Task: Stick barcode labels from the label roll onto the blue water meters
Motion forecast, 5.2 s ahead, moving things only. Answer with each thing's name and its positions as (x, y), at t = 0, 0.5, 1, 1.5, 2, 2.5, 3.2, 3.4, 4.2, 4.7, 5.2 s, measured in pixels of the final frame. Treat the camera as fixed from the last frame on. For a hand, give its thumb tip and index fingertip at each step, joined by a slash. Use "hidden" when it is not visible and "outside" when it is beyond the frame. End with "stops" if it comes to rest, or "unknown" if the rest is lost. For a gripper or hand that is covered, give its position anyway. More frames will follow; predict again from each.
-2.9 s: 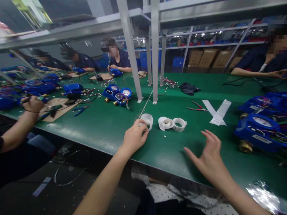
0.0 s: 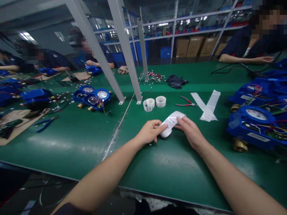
long white barcode label roll: (170, 123) (178, 124) (178, 122) (179, 123) (183, 121) (180, 122) (179, 121) (180, 122) (171, 118) (173, 115) (174, 124)
left hand: (169, 125)/(164, 131) (172, 135)/(170, 135) (169, 127)/(163, 135) (170, 130)/(169, 134) (170, 137)/(168, 136) (172, 132)/(165, 137) (170, 135)/(166, 132) (170, 132)/(166, 132) (168, 124)/(161, 131) (168, 126)/(166, 125) (170, 133)/(163, 135)
right hand: (179, 116)/(173, 116) (190, 111)/(188, 111) (201, 107)/(196, 108) (194, 111)/(198, 108) (207, 107)/(212, 104) (195, 108)/(191, 107) (188, 113)/(188, 111) (193, 111)/(194, 110) (169, 125)/(166, 121) (172, 122)/(171, 123) (180, 118)/(179, 115)

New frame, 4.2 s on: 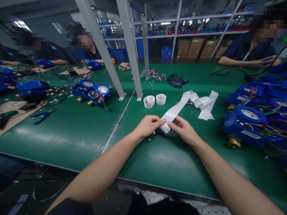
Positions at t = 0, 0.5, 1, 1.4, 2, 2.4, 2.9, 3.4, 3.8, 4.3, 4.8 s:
long white barcode label roll: (171, 115) (173, 112) (174, 120) (178, 123) (187, 126) (175, 119) (172, 118) (171, 119) (165, 121) (163, 122) (159, 126)
left hand: (168, 120)/(161, 127) (168, 121)/(166, 121) (169, 129)/(162, 131) (172, 133)/(168, 137) (179, 147)/(177, 140) (171, 123)/(168, 131) (168, 119)/(165, 128) (170, 121)/(172, 123) (165, 117)/(166, 124) (163, 113)/(166, 119) (165, 119)/(162, 107)
right hand: (169, 121)/(166, 117) (171, 118)/(171, 120) (179, 115)/(179, 112) (189, 109)/(189, 105) (198, 106)/(201, 107) (194, 105)/(179, 111) (172, 119)/(177, 118) (168, 119)/(168, 127) (170, 119)/(167, 127) (162, 129)/(162, 128) (163, 143)/(166, 148)

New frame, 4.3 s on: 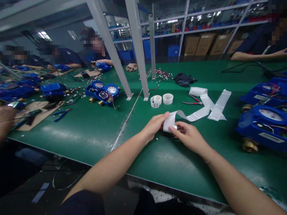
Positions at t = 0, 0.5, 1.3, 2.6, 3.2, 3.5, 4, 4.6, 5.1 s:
long white barcode label roll: (170, 121) (167, 126) (192, 136) (188, 139) (189, 142) (190, 143) (188, 143) (185, 139) (185, 141)
left hand: (170, 112)/(173, 119) (172, 118)/(169, 106) (201, 152)/(195, 136) (194, 120)/(188, 122) (190, 122)/(185, 124) (189, 123)/(185, 124) (188, 122)/(185, 123) (185, 119)/(182, 120) (185, 118)/(183, 120)
right hand: (169, 128)/(169, 128) (170, 143)/(174, 148) (198, 122)/(198, 112) (197, 129)/(199, 122) (194, 130)/(193, 127) (193, 132)/(193, 128) (192, 134)/(193, 128) (197, 138)/(196, 137) (190, 142)/(189, 144)

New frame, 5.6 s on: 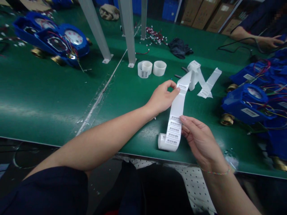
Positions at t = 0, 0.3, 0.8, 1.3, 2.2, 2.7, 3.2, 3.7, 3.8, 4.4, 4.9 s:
long white barcode label roll: (176, 115) (177, 114) (177, 114) (177, 115) (178, 113) (186, 106) (185, 113) (181, 119) (182, 117) (180, 118) (180, 119)
left hand: (181, 89)/(178, 92) (181, 89)/(178, 92) (182, 89)/(178, 92) (183, 89)/(179, 92) (185, 90)/(182, 93) (186, 92)/(182, 95) (188, 91)/(182, 95) (185, 89)/(181, 96) (185, 89)/(182, 96) (187, 89)/(180, 96) (184, 89)/(178, 95)
right hand: (181, 117)/(178, 118) (180, 118)/(179, 119) (181, 118)/(180, 119) (180, 119)/(180, 119) (169, 117)/(169, 117) (192, 100)/(194, 98) (192, 90)/(199, 84) (185, 100)/(186, 94) (186, 100)/(186, 95) (185, 102)/(185, 96) (185, 102)/(184, 97)

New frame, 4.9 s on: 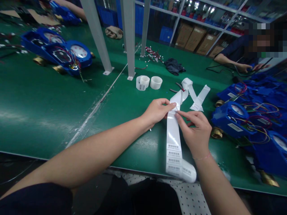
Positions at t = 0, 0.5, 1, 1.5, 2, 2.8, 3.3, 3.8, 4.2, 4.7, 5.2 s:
long white barcode label roll: (174, 131) (171, 134) (171, 135) (171, 135) (173, 134) (173, 134) (171, 133) (174, 129) (175, 123) (172, 128) (173, 130)
left hand: (178, 104)/(172, 109) (175, 105)/(170, 109) (174, 105)/(170, 110) (175, 105)/(169, 109) (175, 105)/(170, 110) (179, 106)/(173, 111) (177, 105)/(172, 110) (182, 104)/(174, 108) (178, 105)/(172, 105) (179, 106)/(173, 107) (177, 105)/(176, 104)
right hand: (178, 116)/(177, 112) (178, 130)/(173, 130) (174, 137)/(175, 141) (174, 137)/(175, 141) (174, 138)/(177, 139) (164, 141)/(165, 134) (166, 135)/(167, 130) (167, 143)/(166, 136) (172, 150)/(167, 138) (180, 100)/(175, 101) (177, 103)/(181, 89)

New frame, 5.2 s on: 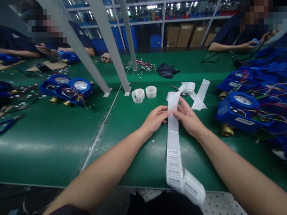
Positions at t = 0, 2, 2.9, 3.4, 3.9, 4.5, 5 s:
long white barcode label roll: (174, 137) hidden (160, 119) (164, 133) (167, 135) (174, 139) (175, 142)

